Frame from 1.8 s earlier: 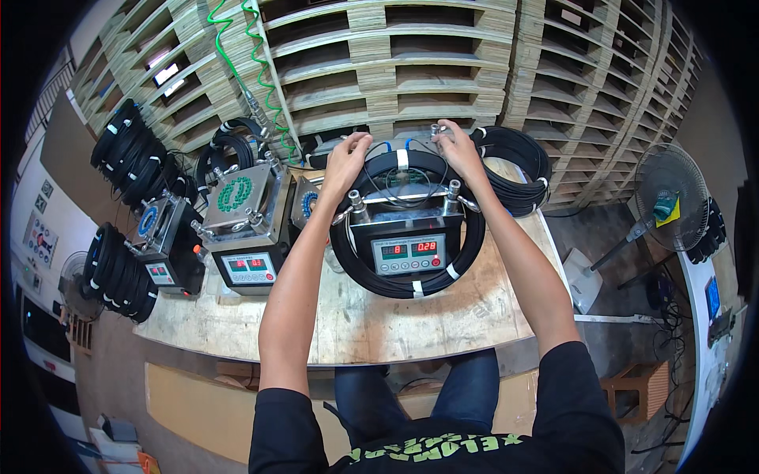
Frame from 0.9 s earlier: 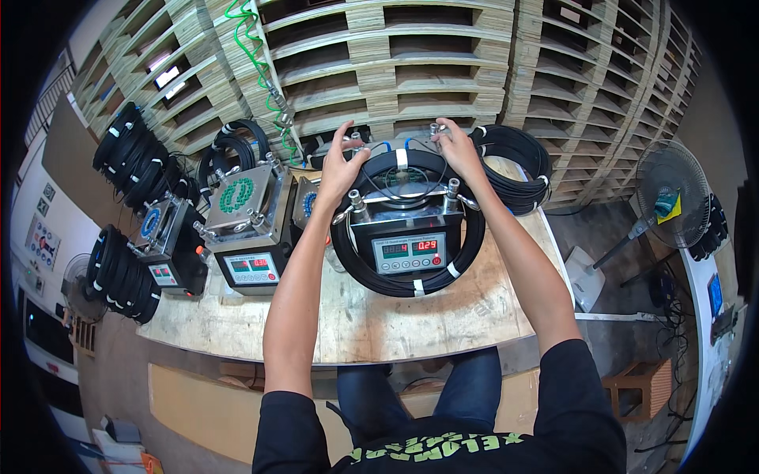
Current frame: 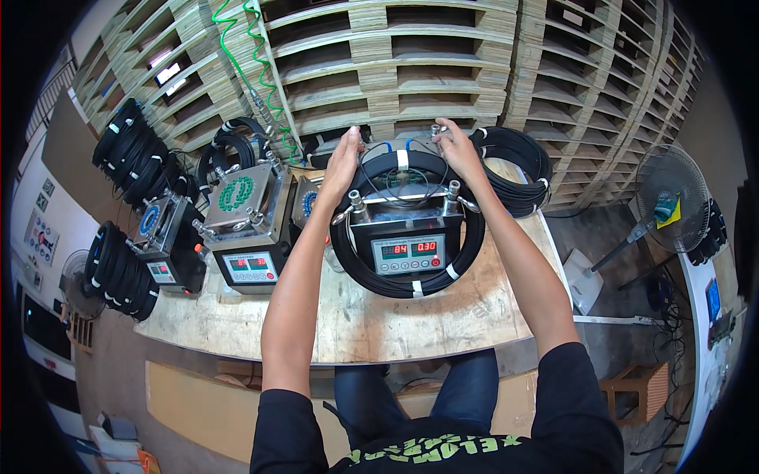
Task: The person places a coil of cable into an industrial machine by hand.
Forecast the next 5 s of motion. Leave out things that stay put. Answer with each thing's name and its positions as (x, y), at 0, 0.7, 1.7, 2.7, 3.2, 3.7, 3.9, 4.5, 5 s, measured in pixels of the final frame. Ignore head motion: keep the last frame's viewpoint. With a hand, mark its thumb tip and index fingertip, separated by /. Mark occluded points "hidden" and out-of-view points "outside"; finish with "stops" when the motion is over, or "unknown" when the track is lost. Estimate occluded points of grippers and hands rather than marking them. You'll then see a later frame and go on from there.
left hand: (352, 130)/(355, 132) (336, 125)/(346, 137) (350, 127)/(359, 139) (349, 149)/(356, 148) (349, 152)/(356, 150) (349, 152)/(356, 150) (355, 150)/(362, 148) (336, 140)/(344, 144) (345, 130)/(349, 139)
right hand: (441, 139)/(436, 121) (439, 126)/(439, 118) (450, 136)/(450, 123) (443, 126)/(439, 118) (438, 121)/(446, 116) (416, 134)/(409, 134) (432, 130)/(426, 122) (440, 162)/(436, 146) (445, 164)/(441, 149)

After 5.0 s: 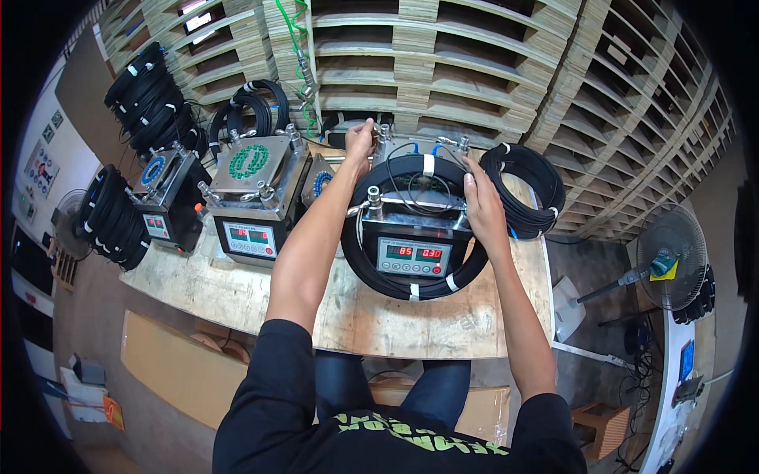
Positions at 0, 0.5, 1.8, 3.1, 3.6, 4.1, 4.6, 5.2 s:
left hand: (370, 116)/(372, 126) (371, 113)/(402, 133) (352, 203)/(353, 203) (380, 218)/(356, 173) (383, 220)/(357, 174) (383, 221)/(358, 175) (382, 217)/(357, 174) (412, 144)/(408, 136)
right hand: (468, 178)/(466, 161) (466, 179)/(465, 161) (487, 200)/(487, 183) (467, 226)/(488, 215) (440, 213)/(448, 194) (433, 156)/(431, 142) (435, 150)/(439, 141) (459, 169)/(466, 170)

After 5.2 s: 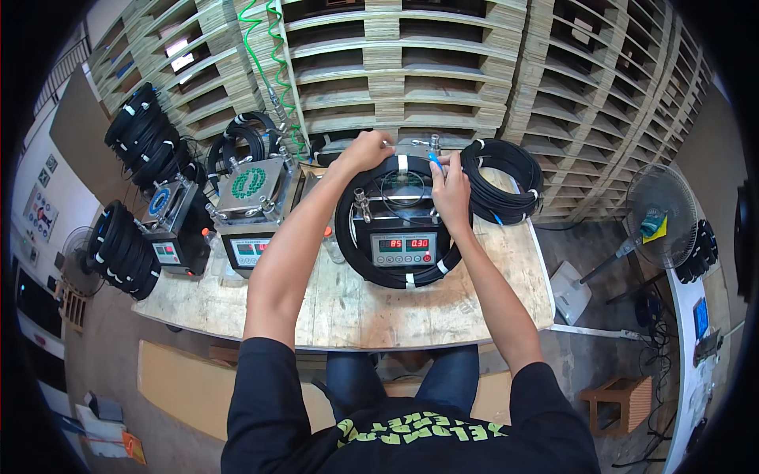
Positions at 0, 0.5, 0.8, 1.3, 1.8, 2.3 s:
left hand: (396, 151)/(392, 144) (395, 151)/(389, 147) (377, 144)/(372, 143) (382, 233)/(391, 231) (337, 196)/(345, 182) (353, 227)/(338, 203)
right hand: (437, 164)/(444, 165) (435, 167)/(441, 165) (434, 166)/(442, 166) (428, 222)/(429, 221) (464, 190)/(457, 178) (459, 219)/(470, 202)

